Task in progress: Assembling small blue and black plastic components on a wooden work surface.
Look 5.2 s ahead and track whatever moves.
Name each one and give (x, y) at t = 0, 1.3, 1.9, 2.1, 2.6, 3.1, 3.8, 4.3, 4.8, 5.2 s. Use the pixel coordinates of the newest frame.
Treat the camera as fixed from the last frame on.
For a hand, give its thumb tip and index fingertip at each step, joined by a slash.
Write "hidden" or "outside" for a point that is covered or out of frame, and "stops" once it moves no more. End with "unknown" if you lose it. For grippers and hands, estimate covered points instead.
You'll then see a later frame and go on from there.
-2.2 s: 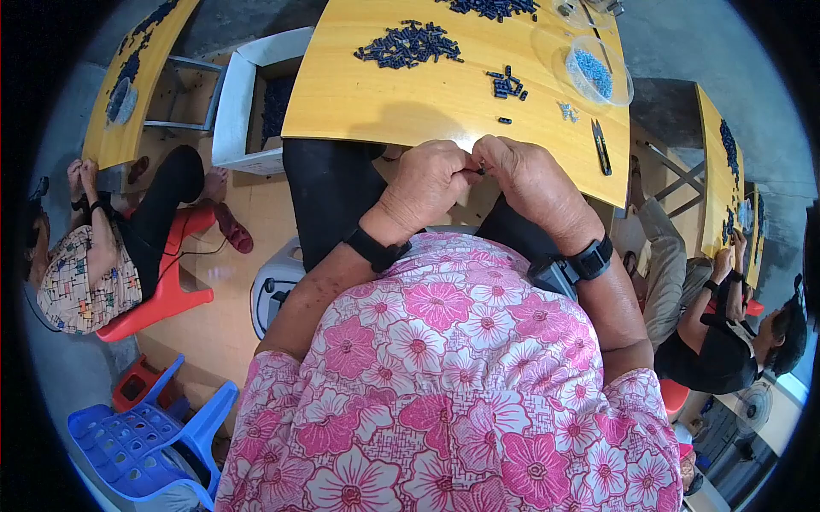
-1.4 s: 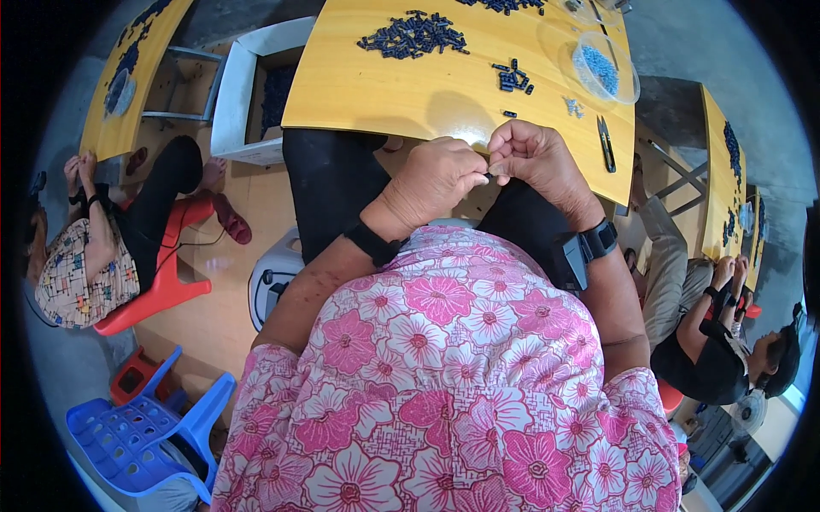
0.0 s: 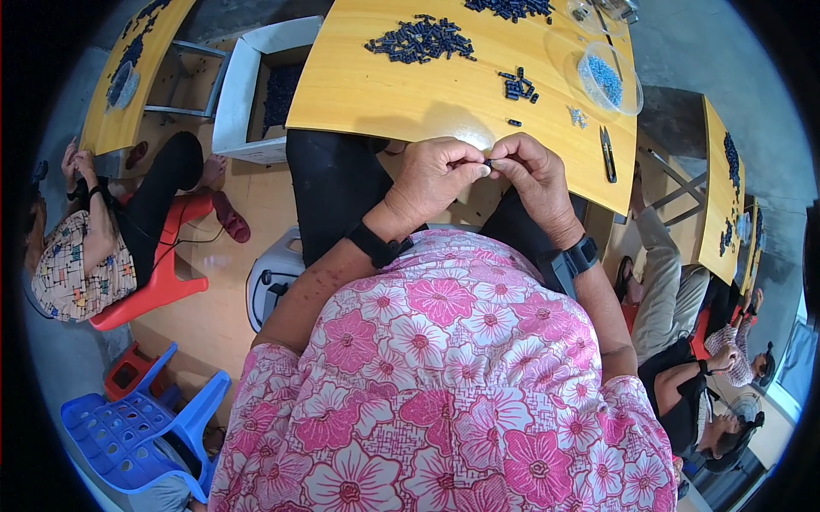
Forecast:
small dark blue plastic connector body: (488, 163) (458, 135) (456, 135) (455, 137) (471, 162) (506, 190) (502, 192) (501, 194) (499, 199) (499, 203)
small dark blue plastic cap: hidden (476, 57) (457, 83) (465, 95) (488, 142) (518, 183) (511, 187) (507, 189) (504, 195) (504, 196)
left hand: (482, 171)/(479, 164) (448, 145)/(450, 138) (451, 145)/(452, 141) (449, 147)/(450, 141) (465, 172)/(464, 166) (494, 199)/(500, 190) (494, 200)/(495, 193) (487, 199)/(490, 196) (491, 207)/(490, 204) (491, 211)/(494, 207)
right hand: (497, 167)/(491, 159) (481, 61)/(483, 54) (472, 87)/(459, 77) (466, 110)/(464, 95) (491, 152)/(486, 138) (524, 190)/(512, 176) (518, 192)/(506, 181) (516, 193)/(506, 183) (513, 198)/(501, 188) (515, 199)/(501, 190)

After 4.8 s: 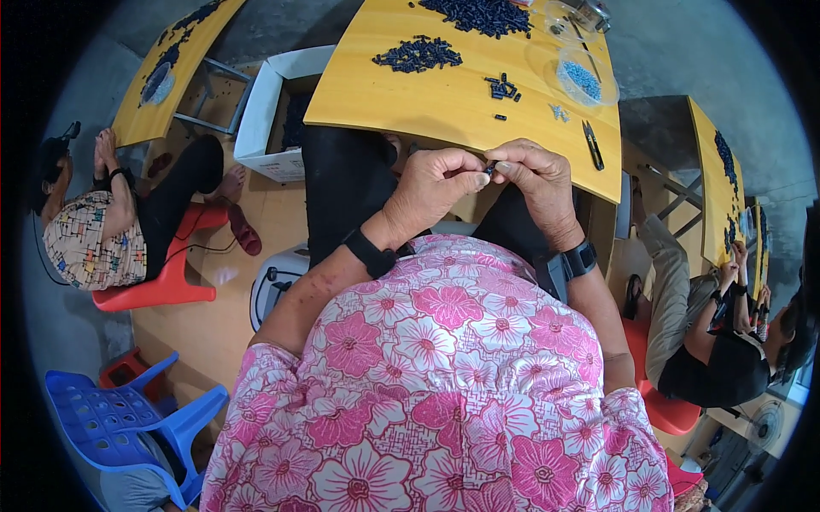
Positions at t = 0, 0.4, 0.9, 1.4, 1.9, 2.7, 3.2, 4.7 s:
small dark blue plastic connector body: (488, 170) (488, 172) (485, 171) (485, 171) (483, 172) (484, 170) (487, 167) (473, 136)
small dark blue plastic cap: (492, 166) (492, 166) (488, 167) (487, 166) (487, 167) (488, 168) (491, 163) (476, 134)
left hand: (482, 178)/(482, 179) (482, 181)/(485, 180) (484, 176)/(484, 181) (480, 175)/(484, 178) (477, 175)/(483, 173) (480, 177)/(483, 176) (482, 175)/(484, 173) (463, 141)/(464, 139)
right hand: (501, 168)/(488, 157) (502, 168)/(488, 158) (497, 169)/(484, 159) (496, 171)/(483, 157) (495, 173)/(483, 154) (493, 171)/(486, 159) (494, 172)/(487, 152) (481, 134)/(472, 130)

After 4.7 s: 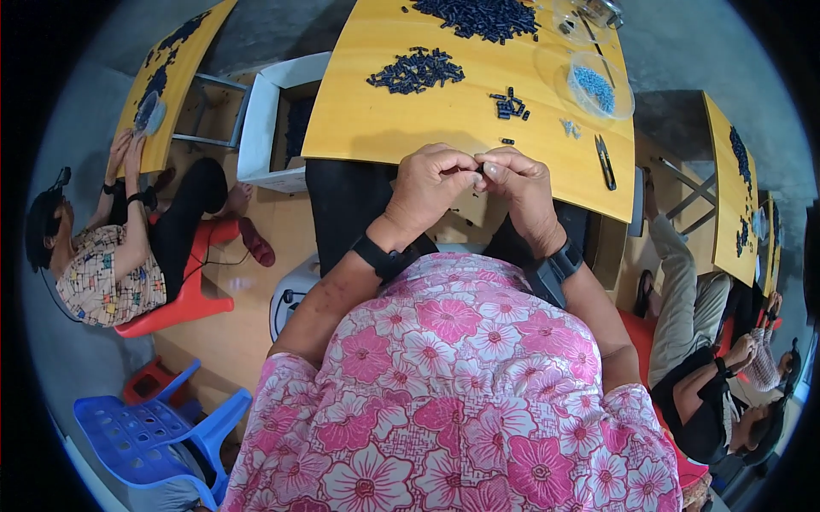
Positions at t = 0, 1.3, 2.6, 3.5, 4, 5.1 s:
small dark blue plastic connector body: (479, 168) (467, 154) hidden hidden (460, 140) (482, 158)
small dark blue plastic cap: (482, 166) (470, 154) hidden hidden (463, 139) (485, 154)
left hand: (468, 174)/(469, 171) (460, 159)/(458, 154) (459, 168)/(453, 150) (459, 174)/(455, 159) (451, 149)/(453, 142) (472, 164)/(479, 159)
right hand: (487, 167)/(478, 161) (456, 107)/(452, 96) (403, 179)/(397, 141) (411, 186)/(400, 138) (481, 133)/(469, 123) (491, 161)/(479, 150)

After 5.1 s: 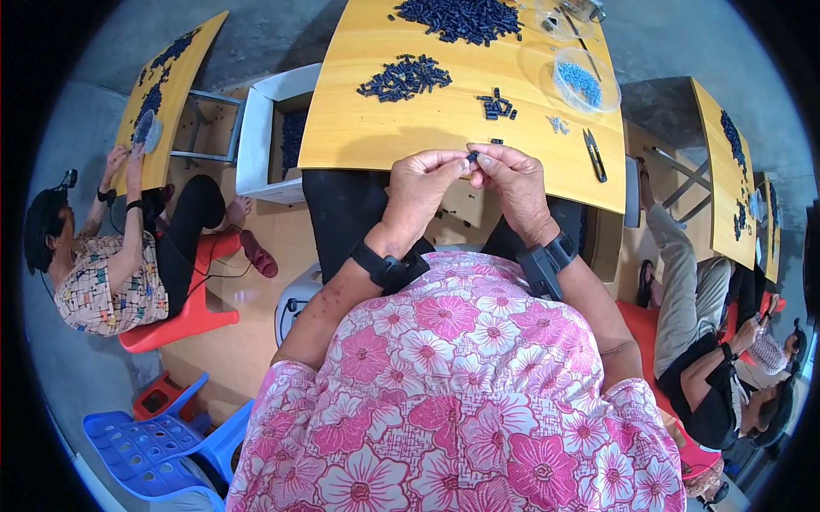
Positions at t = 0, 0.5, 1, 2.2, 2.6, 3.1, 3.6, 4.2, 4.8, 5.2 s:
small dark blue plastic connector body: hidden hidden hidden hidden hidden hidden hidden (495, 100) (473, 101) (442, 141)
left hand: (462, 164)/(469, 159) (455, 160)/(463, 158) (462, 162)/(469, 157) (427, 156)/(423, 166) (430, 158)/(423, 168) (433, 159)/(426, 166) (431, 157)/(426, 164) (431, 160)/(427, 165) (434, 157)/(432, 157) (442, 150)/(443, 148)
right hand: (481, 160)/(469, 150) (479, 157)/(465, 149) (496, 152)/(483, 150) (552, 142)/(548, 131) (506, 99)/(501, 94) (500, 104)/(495, 103) (508, 99)/(505, 93) (507, 100)/(497, 92) (484, 106)/(481, 99) (449, 144)/(449, 135)

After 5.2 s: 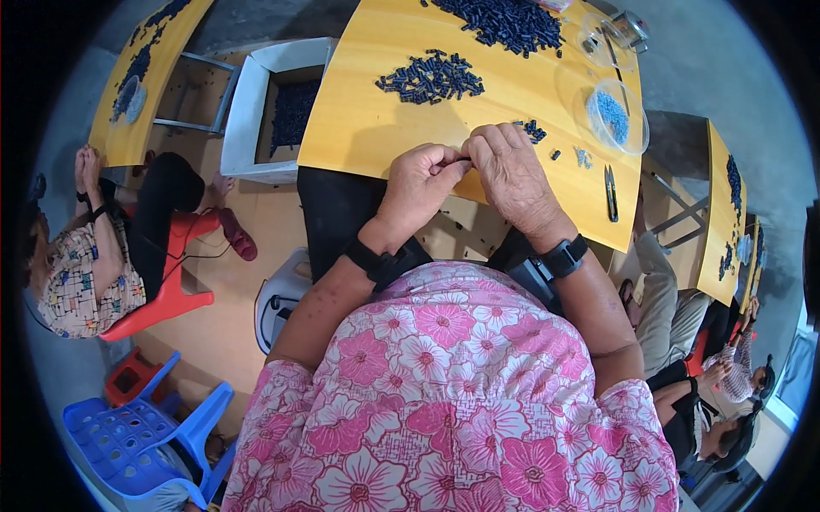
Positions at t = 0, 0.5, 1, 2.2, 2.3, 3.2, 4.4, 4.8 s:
small dark blue plastic connector body: (465, 159) (465, 159) (474, 167) (470, 177) (470, 177) hidden (480, 177) (482, 180)
tiny light blue insert: hidden hidden hidden hidden hidden (571, 161) (520, 171) (487, 176)
left hand: (463, 168)/(462, 164) (456, 162)/(468, 167) (464, 166)/(472, 172) (466, 184)/(466, 180) (465, 184)/(466, 180) unknown
right hand: (474, 165)/(475, 155) (480, 169)/(476, 153) (487, 171)/(484, 162) (585, 176)/(583, 169) (584, 176)/(582, 169) (576, 172)/(573, 164) (534, 177)/(533, 164) (496, 184)/(496, 172)

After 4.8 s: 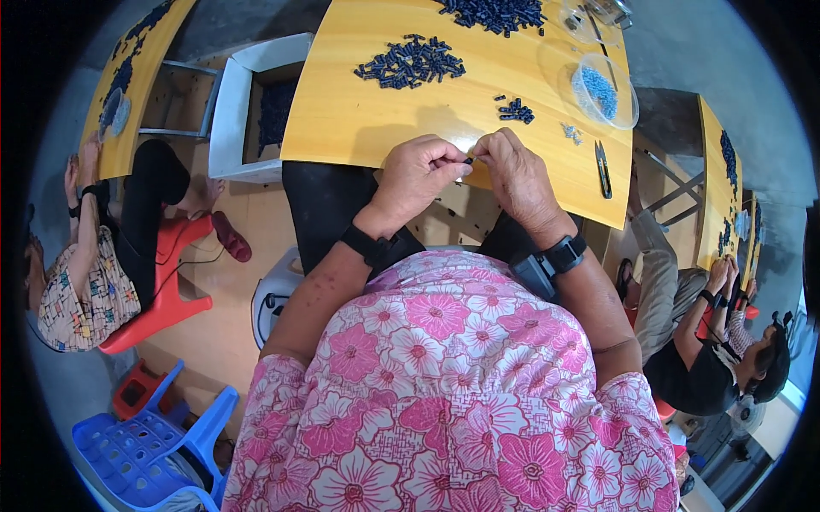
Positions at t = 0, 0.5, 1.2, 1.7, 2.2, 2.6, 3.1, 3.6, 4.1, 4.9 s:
right hand: (483, 163)/(481, 151) (482, 166)/(480, 153) (488, 160)/(478, 147) (483, 158)/(474, 142) (475, 175)/(457, 148) (479, 170)/(463, 150) stops

